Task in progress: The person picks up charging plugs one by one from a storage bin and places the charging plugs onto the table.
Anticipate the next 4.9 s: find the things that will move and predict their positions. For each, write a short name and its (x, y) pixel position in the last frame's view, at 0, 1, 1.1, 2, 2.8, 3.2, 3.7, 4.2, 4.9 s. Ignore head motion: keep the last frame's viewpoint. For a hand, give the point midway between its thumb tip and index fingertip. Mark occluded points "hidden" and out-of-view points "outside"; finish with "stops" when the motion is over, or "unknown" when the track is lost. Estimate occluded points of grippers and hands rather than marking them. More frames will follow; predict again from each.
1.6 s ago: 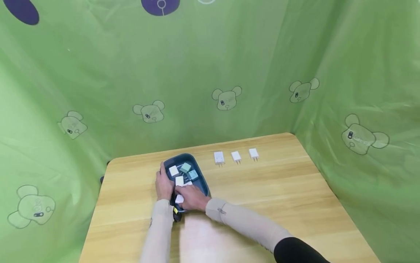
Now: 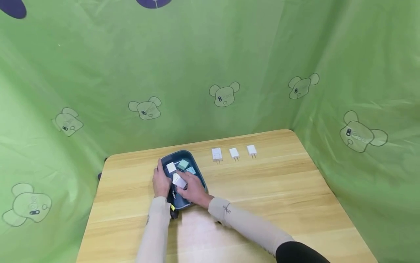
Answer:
white charging plug: (180, 183) (207, 157) (211, 156) (246, 141) (263, 140) (264, 142) (265, 146) stops
right hand: (188, 178) (218, 151) (221, 150) (256, 138) (273, 137) (274, 141) (276, 146) (276, 147) (243, 135)

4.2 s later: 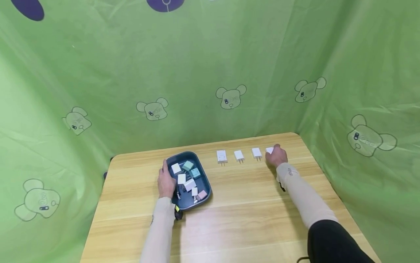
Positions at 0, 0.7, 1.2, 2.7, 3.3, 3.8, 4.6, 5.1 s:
right hand: (281, 150) (249, 137) (214, 148) (201, 184) (200, 186) (199, 188) (200, 188) (195, 181)

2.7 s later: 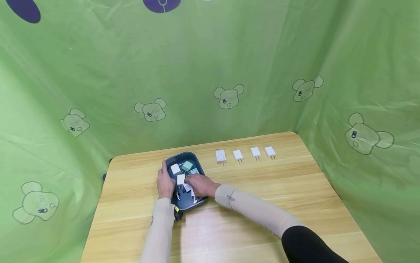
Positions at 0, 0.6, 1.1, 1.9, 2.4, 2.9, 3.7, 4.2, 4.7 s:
wide white charging plug: (188, 186) (187, 188) (188, 189) (187, 186) (185, 182) (191, 175) (206, 161) (221, 159) (224, 167)
right hand: (200, 184) (199, 186) (198, 188) (199, 189) (194, 181) (199, 172) (216, 157) (232, 155) (235, 164)

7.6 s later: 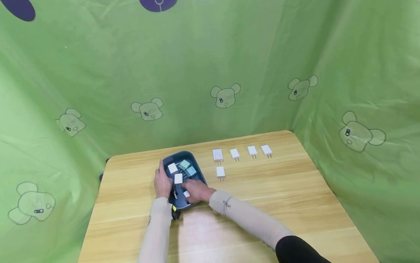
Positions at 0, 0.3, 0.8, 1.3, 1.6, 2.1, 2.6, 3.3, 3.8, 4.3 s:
small white charging plug: (186, 194) (187, 193) (186, 189) (182, 174) (186, 166) (203, 157) (225, 154) (238, 165) (238, 170) (239, 170)
right hand: (196, 193) (196, 195) (194, 189) (192, 174) (197, 166) (214, 155) (236, 154) (249, 163) (249, 168) (249, 168)

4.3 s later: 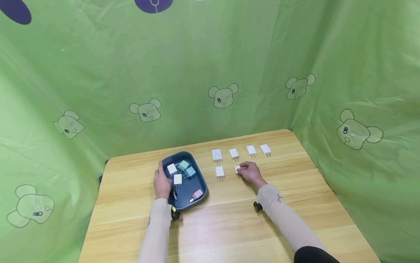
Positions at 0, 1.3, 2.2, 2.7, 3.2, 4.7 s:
right hand: (248, 168) (234, 149) (190, 172) (186, 183) (188, 186) (191, 185)

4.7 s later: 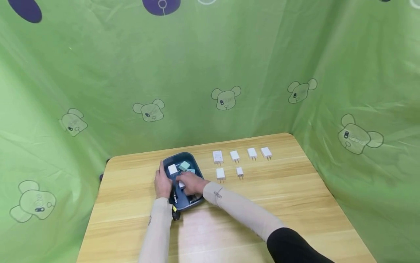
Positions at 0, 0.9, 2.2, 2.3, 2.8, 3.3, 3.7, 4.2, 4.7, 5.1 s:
square white charging plug: (181, 184) (182, 177) (207, 153) (212, 150) (236, 142) (248, 151) (252, 160) (254, 168) stops
right hand: (192, 186) (192, 178) (216, 155) (220, 152) (243, 145) (256, 152) (259, 161) (262, 168) stops

